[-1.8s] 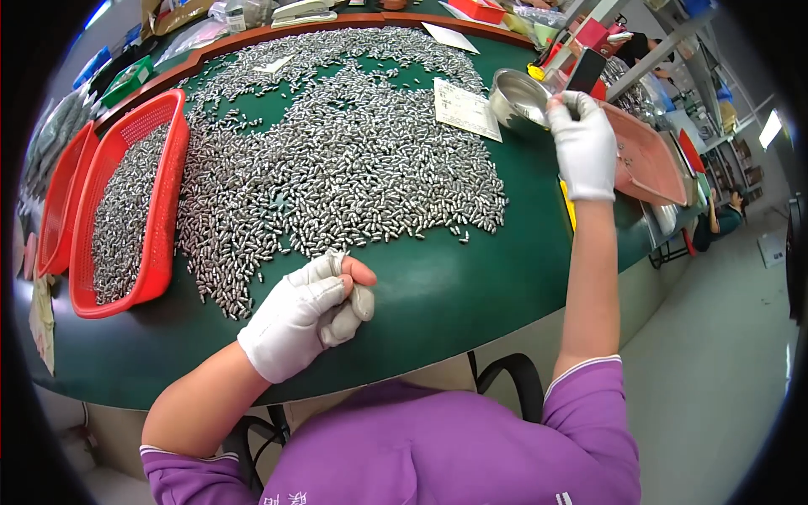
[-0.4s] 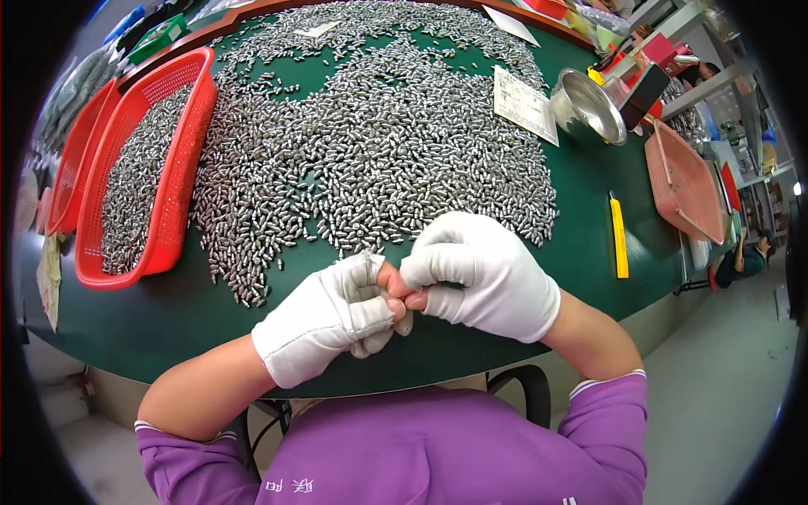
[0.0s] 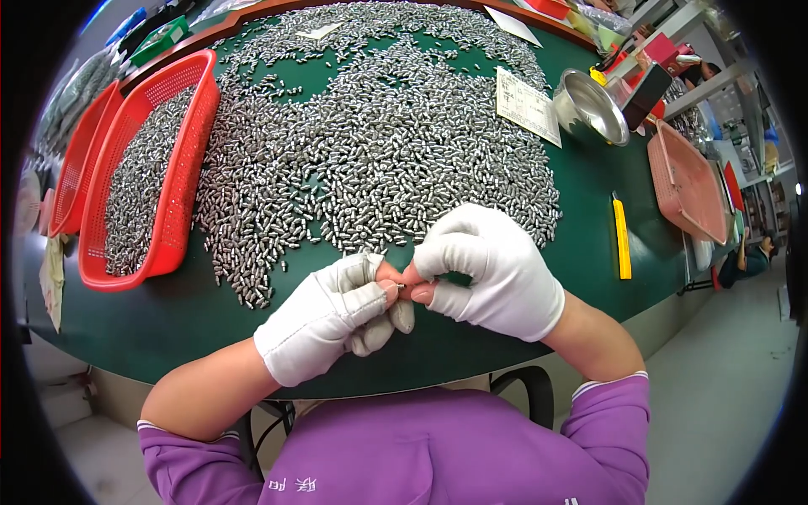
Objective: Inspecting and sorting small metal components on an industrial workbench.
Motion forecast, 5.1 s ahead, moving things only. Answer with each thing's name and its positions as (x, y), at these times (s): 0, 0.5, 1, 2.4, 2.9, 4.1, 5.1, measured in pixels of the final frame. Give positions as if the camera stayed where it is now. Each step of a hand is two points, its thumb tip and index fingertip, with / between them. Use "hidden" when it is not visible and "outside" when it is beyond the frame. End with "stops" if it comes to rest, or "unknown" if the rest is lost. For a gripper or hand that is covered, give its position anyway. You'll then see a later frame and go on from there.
yellow utility knife: (621, 236) (621, 236) (621, 236) (621, 236) (621, 236) (624, 234) (438, 355)
small silver metal part: hidden hidden hidden (398, 281) (396, 281) (391, 321) (396, 325)
left hand: (391, 280)/(399, 295) (400, 281)/(409, 295) (391, 283)/(401, 289) (397, 280)/(396, 283) (393, 279)/(395, 282) (377, 329)/(383, 321) (384, 333)/(385, 330)
right hand: (419, 293)/(417, 273) (420, 286)/(419, 268) (442, 245)/(443, 233) (418, 287)/(416, 267) (433, 264)/(428, 250) (624, 261)/(625, 253) (462, 393)/(446, 351)

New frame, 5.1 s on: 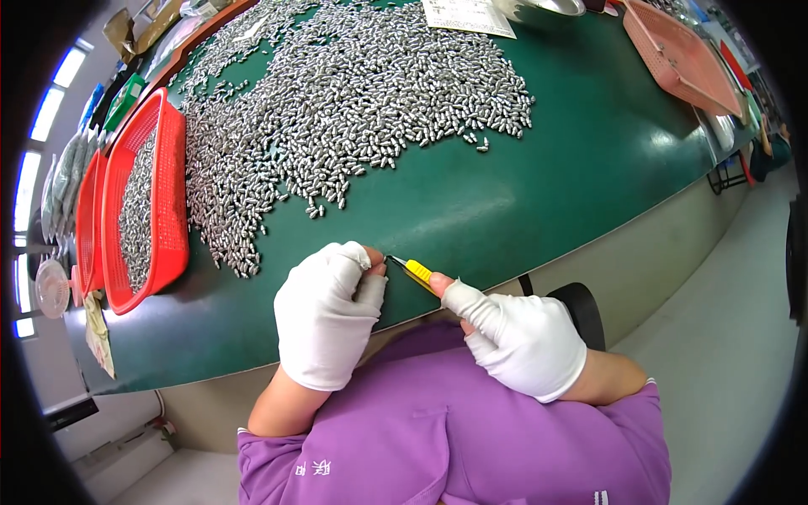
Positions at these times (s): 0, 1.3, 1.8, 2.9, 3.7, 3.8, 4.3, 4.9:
yellow utility knife: (427, 278) (592, 99) stops
left hand: (374, 271)/(372, 266) (307, 196)/(306, 192) (288, 194)/(310, 183) (333, 199)/(344, 204) (317, 203)/(334, 193) (319, 204)/(336, 195) (331, 202)/(346, 200) (352, 210)/(359, 213)
right hand: (478, 321)/(439, 274) (575, 137)/(572, 114) (407, 169)/(408, 163) (365, 183)/(355, 168) (398, 165)/(397, 157) (401, 167)/(400, 157) (391, 168)/(393, 158) (360, 216)/(352, 198)

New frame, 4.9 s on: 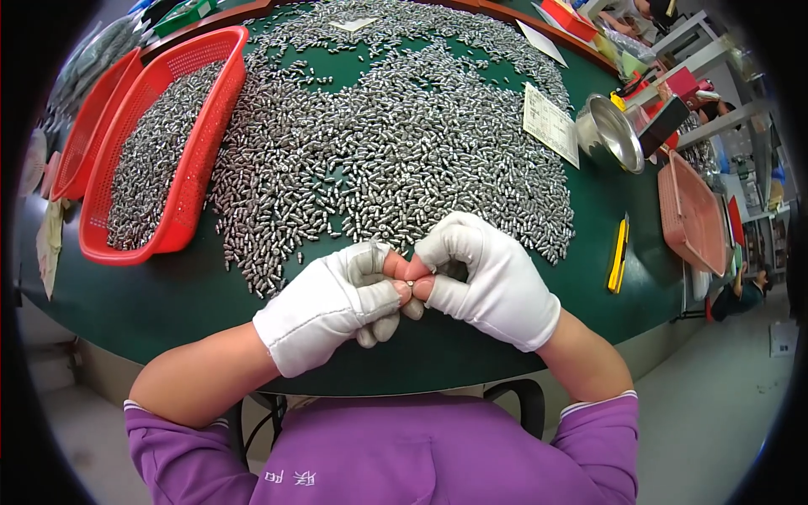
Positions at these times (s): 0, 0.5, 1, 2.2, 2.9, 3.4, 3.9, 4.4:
left hand: (414, 284)/(410, 283) (405, 274)/(407, 278) (401, 275)/(402, 272) (402, 280)/(404, 270) (389, 258)/(397, 266) (387, 256)/(396, 267) (389, 254)/(400, 267) (414, 291)/(407, 289)
right hand: (415, 290)/(414, 270) (444, 245)/(444, 231) (441, 259)/(441, 246) (449, 244)/(449, 235) (439, 253)/(438, 243) (438, 264)/(438, 251) (429, 274)/(428, 265) (422, 289)/(421, 273)

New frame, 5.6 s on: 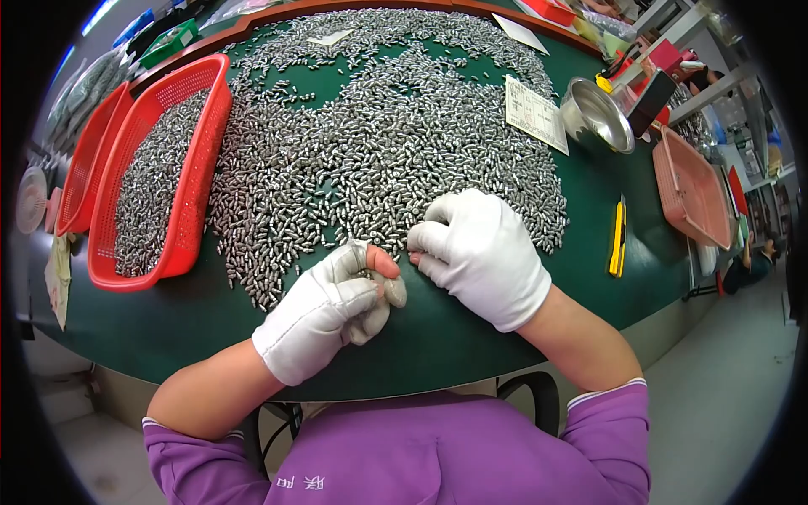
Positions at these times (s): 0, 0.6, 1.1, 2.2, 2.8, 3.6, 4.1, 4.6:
left hand: (380, 281)/(389, 270) (393, 277)/(395, 283) (375, 279)/(397, 273) (392, 278)/(397, 284) (398, 282)/(401, 280) (380, 274)/(396, 272) (394, 277)/(396, 282) (379, 276)/(396, 277)
right hand: (421, 256)/(429, 246) (420, 269)/(421, 253) (447, 243)/(446, 235) (437, 238)/(438, 228) (404, 289)/(409, 270) (419, 255)/(418, 241) (408, 282)/(404, 266) (423, 254)/(416, 244)

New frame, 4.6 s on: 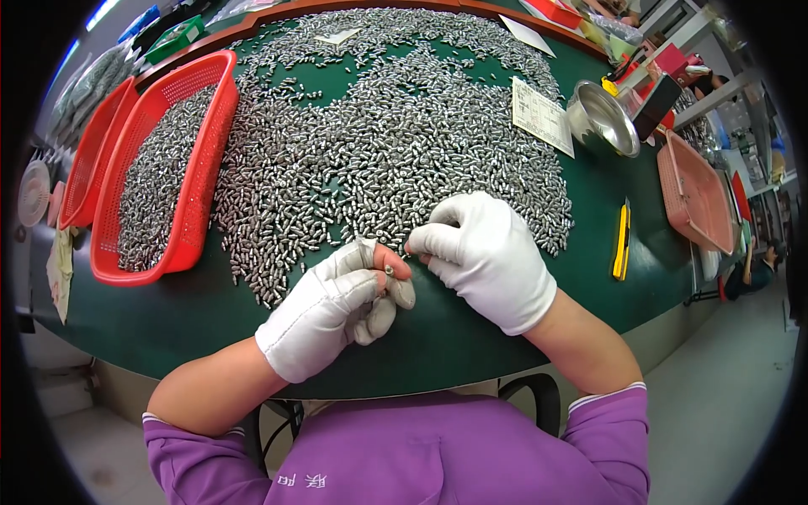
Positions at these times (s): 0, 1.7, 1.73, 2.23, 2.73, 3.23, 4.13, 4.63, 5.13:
left hand: (385, 274)/(401, 275) (395, 269)/(400, 278) (394, 268)/(401, 278) (385, 264)/(399, 271) (399, 273)/(401, 277) (383, 258)/(390, 270) (397, 275)/(402, 268) (359, 233)/(372, 244) (139, 151)/(133, 144)
right hand: (429, 254)/(422, 243) (440, 235)/(440, 224) (442, 233)/(442, 221) (447, 238)/(443, 226) (415, 278)/(425, 260) (453, 225)/(454, 213) (408, 277)/(405, 263) (440, 212)/(437, 200) (463, 181)/(462, 175)

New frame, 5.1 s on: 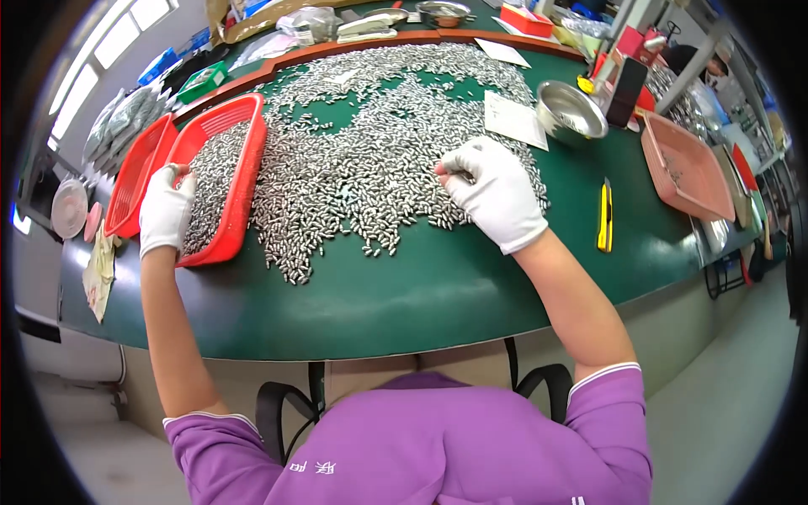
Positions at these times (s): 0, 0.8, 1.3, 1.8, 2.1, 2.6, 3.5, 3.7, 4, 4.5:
left hand: (187, 171)/(181, 167) (388, 243)/(395, 234) (387, 242)/(391, 242) (385, 240)/(389, 236) (383, 234)/(385, 237) (389, 238)/(392, 244) (375, 228)/(387, 231) (376, 226)/(392, 232) (375, 229)/(391, 233) (368, 227)/(379, 231)
right hand: (443, 180)/(442, 175) (402, 244)/(402, 235) (432, 211)/(430, 203) (419, 227)/(422, 220) (415, 230)/(419, 221) (400, 241)/(401, 227) (530, 288)/(520, 286) (613, 315)/(615, 313) (492, 249)/(494, 233) (412, 223)/(415, 208)

